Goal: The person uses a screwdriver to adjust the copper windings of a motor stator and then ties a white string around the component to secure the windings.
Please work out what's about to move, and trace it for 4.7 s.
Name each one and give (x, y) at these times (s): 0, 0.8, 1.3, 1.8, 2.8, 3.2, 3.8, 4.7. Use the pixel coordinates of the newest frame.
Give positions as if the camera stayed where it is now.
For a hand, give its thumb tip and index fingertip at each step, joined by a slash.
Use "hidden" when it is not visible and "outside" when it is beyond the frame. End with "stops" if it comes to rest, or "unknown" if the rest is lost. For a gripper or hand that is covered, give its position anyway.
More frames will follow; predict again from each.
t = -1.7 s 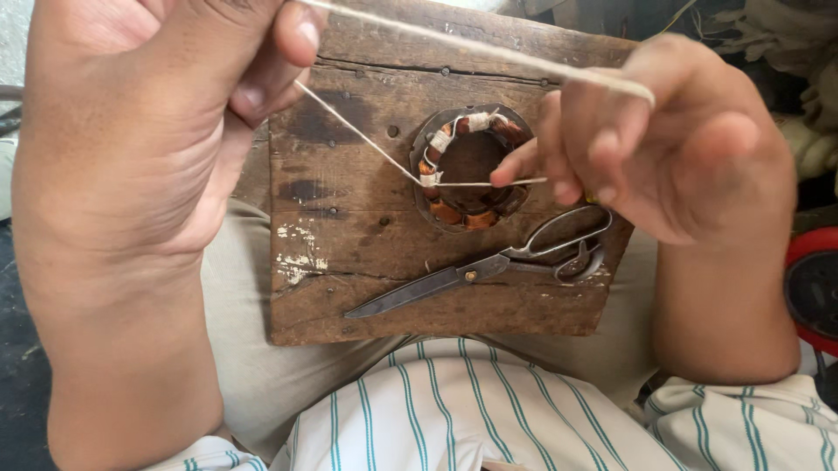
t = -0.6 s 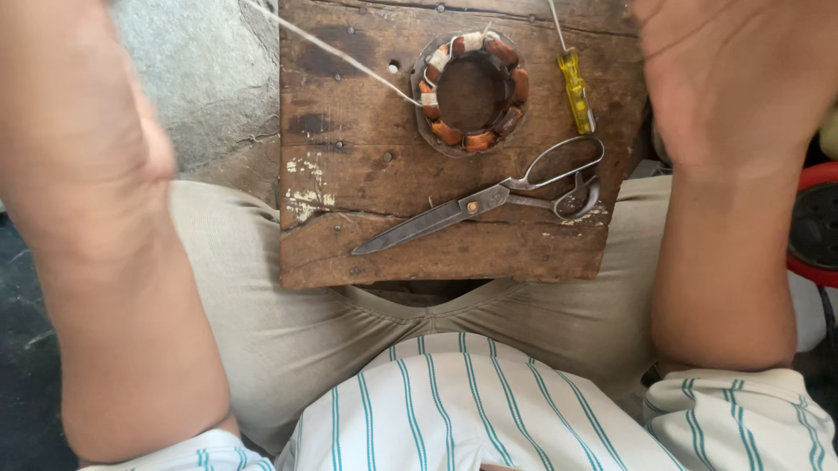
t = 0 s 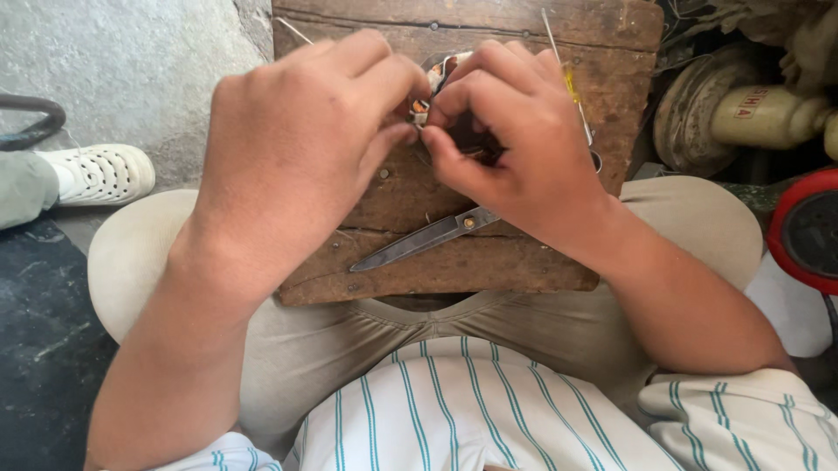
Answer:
white string: (416, 120) (310, 76) (332, 95) (363, 98) (313, 111) (329, 67) (360, 94) (420, 136)
motor stator with copper windings: (461, 113) (453, 114) (450, 124) stops
left hand: (414, 124)/(409, 94) outside/(244, 101) (259, 26)/(219, 25) (346, 51)/(301, 6) outside/(224, 113) outside/(217, 24) (335, 34)/(298, 29) (416, 153)/(421, 123)
right hand: (440, 131)/(453, 117) (438, 145)/(449, 124) (430, 142)/(440, 131) (445, 146)/(462, 116) (437, 139)/(446, 119) (429, 135)/(438, 126) (430, 135)/(440, 123) (449, 93)/(451, 84)

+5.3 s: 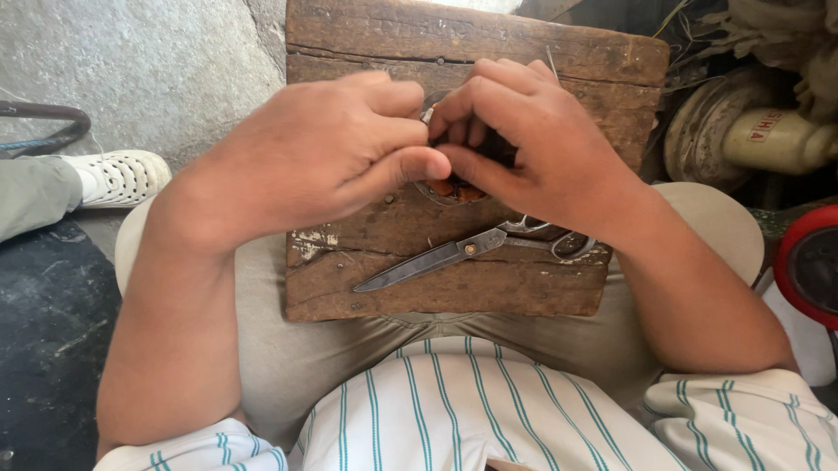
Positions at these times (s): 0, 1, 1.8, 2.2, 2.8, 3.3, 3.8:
white string: (427, 120) (300, 110) (346, 117) (380, 131) (435, 141) (411, 147) (408, 191)
left hand: (438, 172)/(400, 162) (99, 11)/(106, 27) (214, 1)/(205, 27) (391, 110)/(358, 51) (446, 169)/(396, 146) (427, 194)/(429, 115) (439, 188)/(406, 175)
right hand: (439, 163)/(445, 133) (471, 152)/(479, 131) (454, 163)/(465, 144) (450, 141)/(464, 132) (453, 128)/(470, 121) (439, 163)/(446, 147) (459, 148)/(467, 127)

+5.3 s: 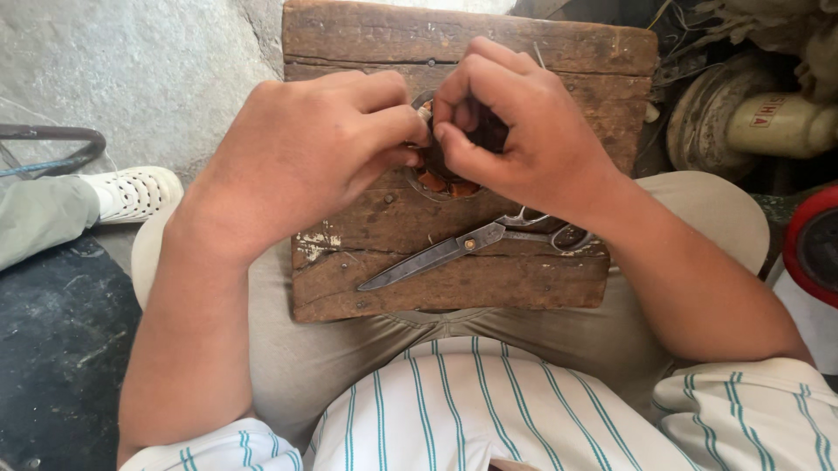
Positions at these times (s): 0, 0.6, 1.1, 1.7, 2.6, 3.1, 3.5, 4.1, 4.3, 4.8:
white string: (416, 147) (395, 150) (385, 149) (374, 147) (395, 150) (397, 149) (395, 149) (387, 153) stops
left hand: (410, 160)/(400, 133) (388, 120)/(372, 111) (412, 139)/(401, 136) (388, 175)/(363, 127) (407, 184)/(377, 110) (405, 185)/(375, 115) (404, 183)/(376, 116) (401, 185)/(373, 120) (400, 177)/(373, 126) (399, 174)/(373, 119)
right hand: (440, 130)/(454, 121) (442, 129)/(449, 117) (445, 128)/(452, 116) (432, 159)/(434, 139) (425, 166)/(429, 153) (426, 161)/(430, 143) (423, 157)/(431, 146) (425, 162)/(431, 148) (426, 150)/(435, 142) (419, 150)/(436, 141)

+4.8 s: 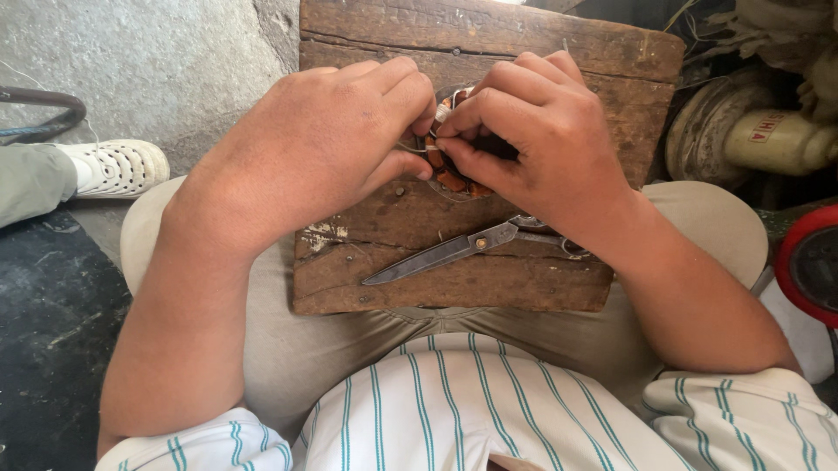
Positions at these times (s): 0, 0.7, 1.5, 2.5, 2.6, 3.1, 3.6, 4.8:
white string: (415, 149) (415, 149) (413, 153) (431, 150) (430, 150) (426, 151) (411, 147) (383, 135)
left hand: (424, 172)/(405, 114) (427, 169)/(407, 114) (423, 175)/(403, 119) (419, 163)/(407, 117) (420, 165)/(408, 121) (418, 165)/(402, 123) (423, 171)/(406, 121) (434, 156)/(413, 88)
right hand: (446, 149)/(465, 140) (456, 150)/(468, 140) (455, 161)/(464, 146) (459, 156)/(467, 143) (455, 154)/(458, 141) (469, 137)/(475, 121) (446, 141)/(454, 131) (443, 141)/(453, 122)

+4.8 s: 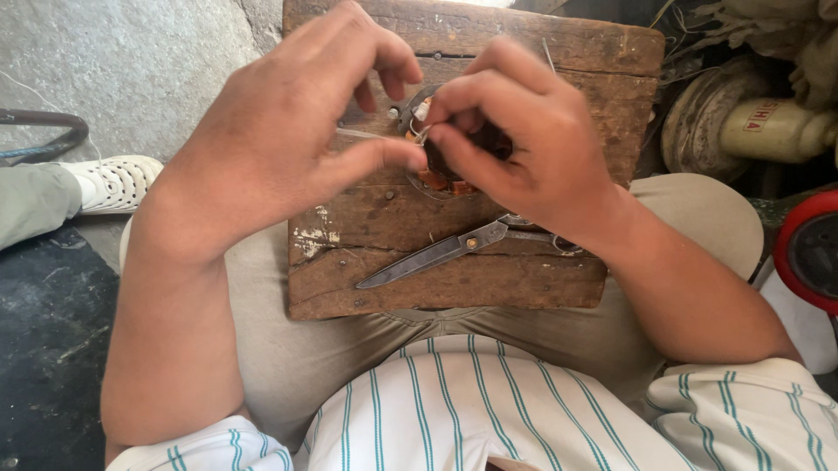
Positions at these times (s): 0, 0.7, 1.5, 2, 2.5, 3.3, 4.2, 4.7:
white string: (371, 135) (431, 92) (281, 85) (346, 120) (440, 99) (300, 63) (311, 114) (467, 110)
motor stator with copper windings: (452, 143) (460, 142) (460, 142) (457, 141) (463, 140) (462, 130) (462, 130) (468, 157)
left hand: (421, 154)/(399, 87) (424, 111)/(415, 101) outside (212, 21)/(174, 20) (441, 145)/(415, 118) outside/(2, 44) outside/(158, 7) (416, 187)/(426, 179)
right hand: (432, 139)/(440, 120) (476, 140)/(498, 118) (666, 64)/(617, 66) (431, 146)/(441, 134) (462, 110)/(472, 101) (574, 97)/(525, 133) (544, 43)/(509, 97) (552, 26)/(522, 84)

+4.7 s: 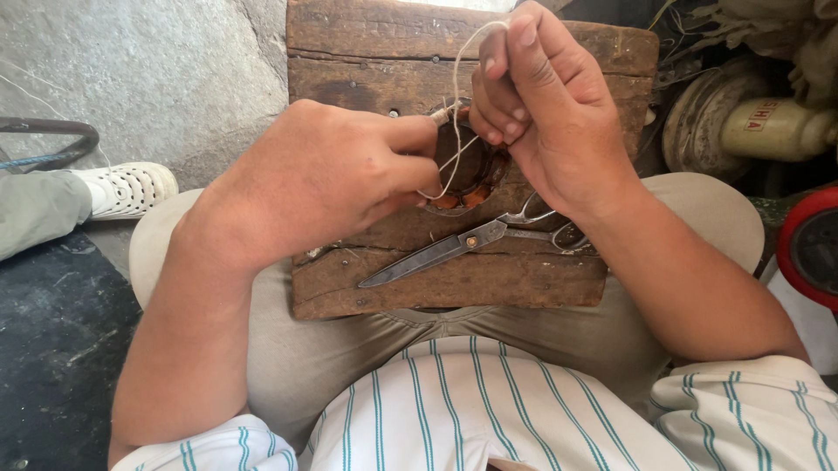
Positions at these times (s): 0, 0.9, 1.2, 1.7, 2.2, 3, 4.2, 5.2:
white string: (457, 111) (466, 136) (446, 119) (383, 165) (296, 113) (437, 183) (218, 61) hidden
motor stator with copper windings: (458, 157) (467, 153) (467, 153) (467, 153) (473, 147) (479, 157) (463, 146) (464, 167)
left hand: (411, 188)/(420, 180) (419, 187)/(419, 110) (432, 187)/(438, 113) (434, 139)/(413, 126) outside (417, 173)/(427, 165) outside unknown
right hand: (534, 26)/(509, 84) (525, 92)/(503, 96) (457, 65)/(458, 65) outside/(589, 7) (440, 163)/(448, 146) (464, 141)/(475, 128) outside (511, 236)/(529, 210)

